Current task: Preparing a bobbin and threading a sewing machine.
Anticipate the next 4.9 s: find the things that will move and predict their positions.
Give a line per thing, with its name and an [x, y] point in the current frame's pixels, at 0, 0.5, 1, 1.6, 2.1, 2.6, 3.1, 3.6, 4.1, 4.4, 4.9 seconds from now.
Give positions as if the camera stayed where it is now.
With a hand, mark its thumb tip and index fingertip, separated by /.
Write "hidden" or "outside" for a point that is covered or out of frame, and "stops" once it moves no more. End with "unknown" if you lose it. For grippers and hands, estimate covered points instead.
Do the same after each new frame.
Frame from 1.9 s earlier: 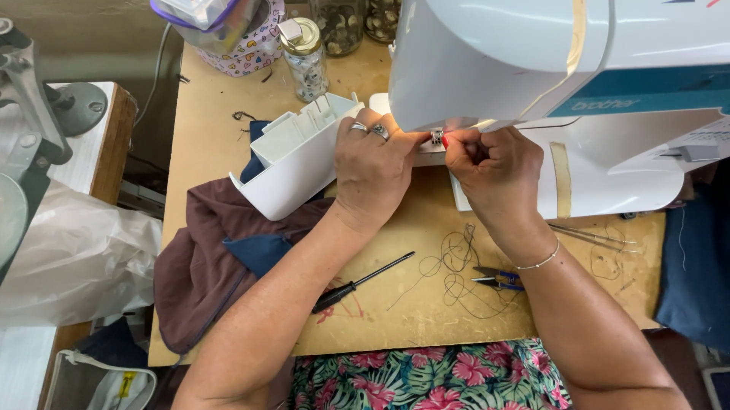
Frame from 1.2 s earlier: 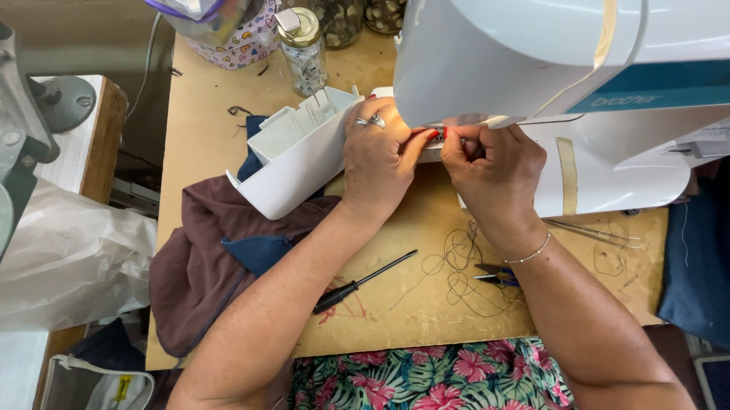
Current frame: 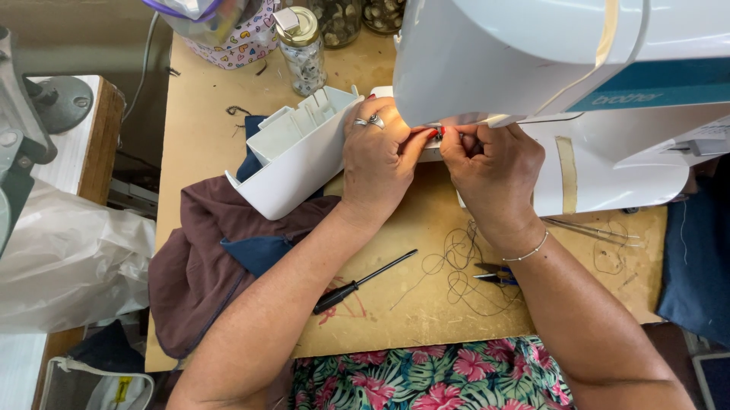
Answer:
left hand: [429, 129]/[414, 137] [418, 124]/[403, 132] [424, 120]/[409, 122] [370, 115]/[367, 120] [384, 112]/[378, 112] [413, 126]/[399, 133] [420, 206]/[418, 208] [406, 160]/[396, 167] [310, 37]/[313, 41] [329, 122]/[327, 120] [194, 37]/[176, 15]
right hand: [458, 130]/[460, 140] [452, 130]/[462, 144] [461, 136]/[464, 139] [473, 136]/[463, 129] [479, 128]/[477, 115] [470, 153]/[464, 150] [469, 139]/[466, 137] [461, 157]/[447, 144] [530, 145]/[518, 138] [659, 183]/[650, 170] [641, 255]/[630, 230]

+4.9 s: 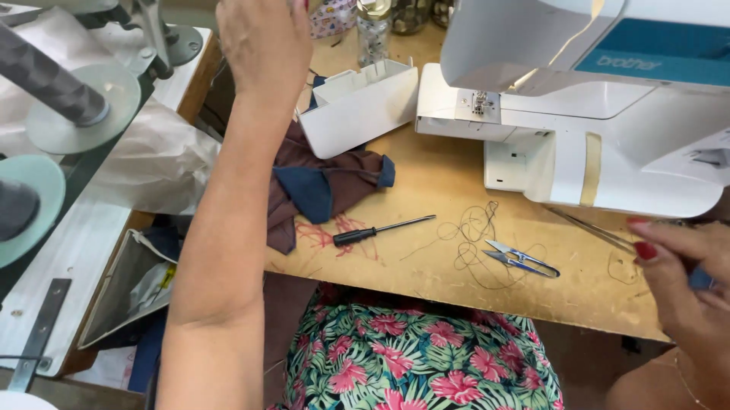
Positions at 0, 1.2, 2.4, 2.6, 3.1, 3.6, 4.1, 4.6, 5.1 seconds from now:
white sewing machine accessory tray: [359, 109] [322, 206] [490, 166] [484, 170] stops
blue thread snips: [520, 260] [520, 260] [520, 260] [520, 260] [515, 243] [640, 257] [567, 253] [539, 254] [539, 254]
tangle of loose dark thread: [473, 241] [473, 241] [473, 241] [473, 241] [473, 241] [524, 215] [481, 227] [427, 254] [445, 292]
left hand: outside [271, 208]/[234, 170] [456, 131]/[425, 120] [434, 124]/[401, 106] [492, 280]/[477, 220] [562, 322]/[573, 250] [467, 299]/[465, 244] [388, 282]/[394, 277] [432, 284]/[437, 292]
right hand: [645, 244]/[639, 220] [425, 265]/[481, 190] [498, 207]/[540, 159] [528, 205]/[553, 179] [520, 250]/[525, 225] [658, 279]/[656, 260] [592, 265]/[583, 250] [490, 249]/[490, 227] [444, 287]/[443, 273]

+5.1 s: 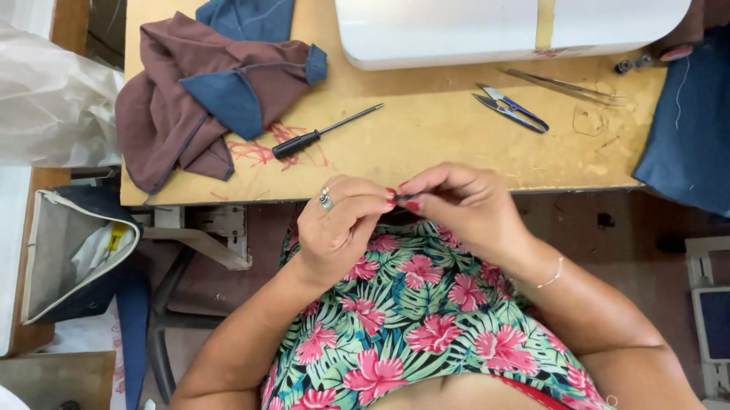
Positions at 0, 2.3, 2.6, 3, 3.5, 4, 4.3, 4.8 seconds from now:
clear plastic compartment box: hidden outside outside outside [388, 192] [408, 183] stops
left hand: [386, 197]/[393, 206] outside outside [123, 121]/[81, 101] [372, 229]/[341, 169] [400, 222]/[373, 160] [399, 222]/[367, 156] [408, 224]/[365, 163]
right hand: [407, 203]/[403, 187] [510, 271]/[488, 253] unknown

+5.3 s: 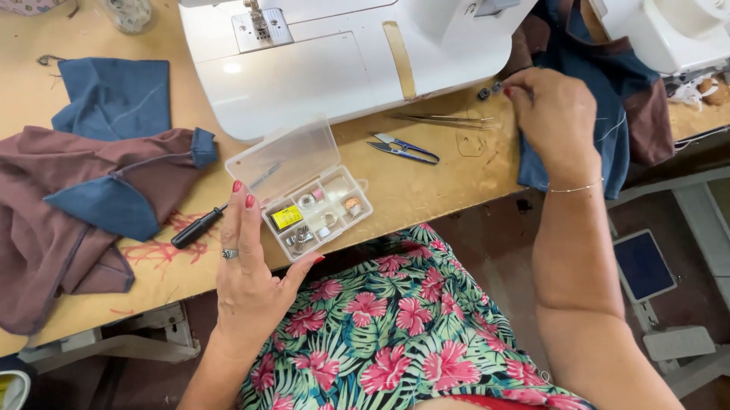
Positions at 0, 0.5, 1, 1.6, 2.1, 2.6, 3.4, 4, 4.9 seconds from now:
bobbin with black thread: [484, 93] [484, 100] [448, 156] [368, 282] hidden hidden [328, 183] [323, 180] [331, 183]
left hand: [320, 253]/[251, 203] [316, 258]/[247, 206] [345, 284]/[280, 231] [345, 304]/[355, 282] [316, 376]/[348, 380] outside [269, 375]/[248, 340] [287, 358]/[271, 302] [303, 362]/[291, 311]
right hand: [513, 89]/[506, 84] [485, 103]/[494, 92] [420, 180]/[419, 171] [387, 295]/[376, 288] [429, 396]/[418, 382] [414, 375]/[418, 360] [329, 188]/[320, 173] [320, 178]/[315, 174] [508, 86]/[511, 94]

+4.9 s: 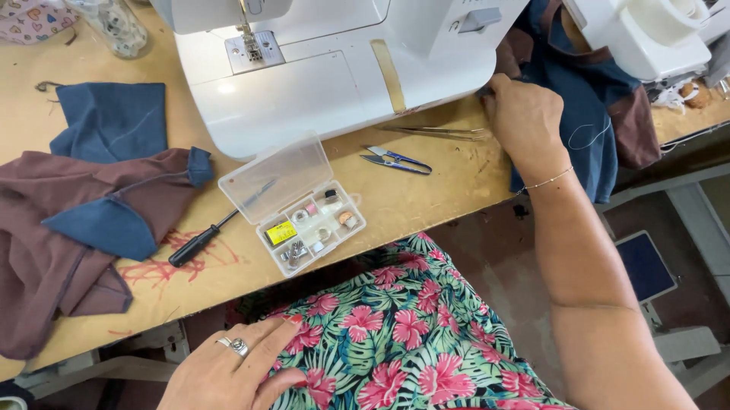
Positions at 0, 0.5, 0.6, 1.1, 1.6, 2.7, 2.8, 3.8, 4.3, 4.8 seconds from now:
bobbin with grey-blue thread: [487, 91] [425, 194] [416, 203] [362, 298] [343, 282] [343, 284] [343, 284] [329, 211] hidden hidden
left hand: [306, 376]/[293, 324] [335, 358]/[316, 331] [339, 353]/[319, 349] [353, 319]/[340, 305] [338, 298]/[318, 286] [326, 293]/[323, 279] [324, 295]/[321, 281] [221, 211]/[196, 192] [216, 215]/[196, 204] [265, 254]/[239, 230]
right hand: [497, 96]/[500, 103] [423, 204]/[425, 182] [414, 216]/[416, 190] [362, 291]/[364, 280] [342, 284]/[346, 269] [343, 282]/[345, 274] [345, 288]/[344, 274] [333, 212]/[329, 202] [314, 228]/[317, 227] [303, 230]/[292, 224]

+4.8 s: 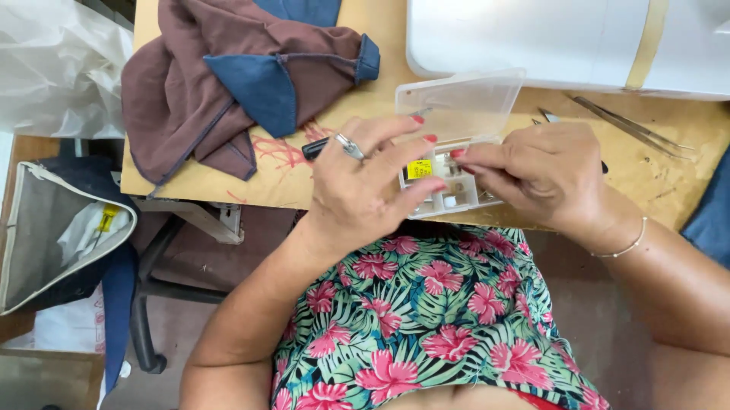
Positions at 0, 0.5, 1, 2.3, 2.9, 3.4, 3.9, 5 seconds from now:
clear bobbin with beige thread: [455, 165] [467, 180] [468, 184] [476, 179] [604, 143] outside hidden hidden
left hand: [448, 182]/[426, 144] [470, 185]/[458, 167] [468, 187]/[460, 172] [485, 179]/[473, 171] [467, 176]/[458, 163] [454, 181]/[450, 167] [422, 165]/[423, 155] [409, 156]/[409, 144]
right hand: [470, 169]/[462, 158] [484, 175]/[473, 169] [469, 194]/[472, 173] [492, 182]/[491, 169] [619, 149]/[620, 134] outside [695, 134]/[685, 114] [473, 140]/[442, 138]

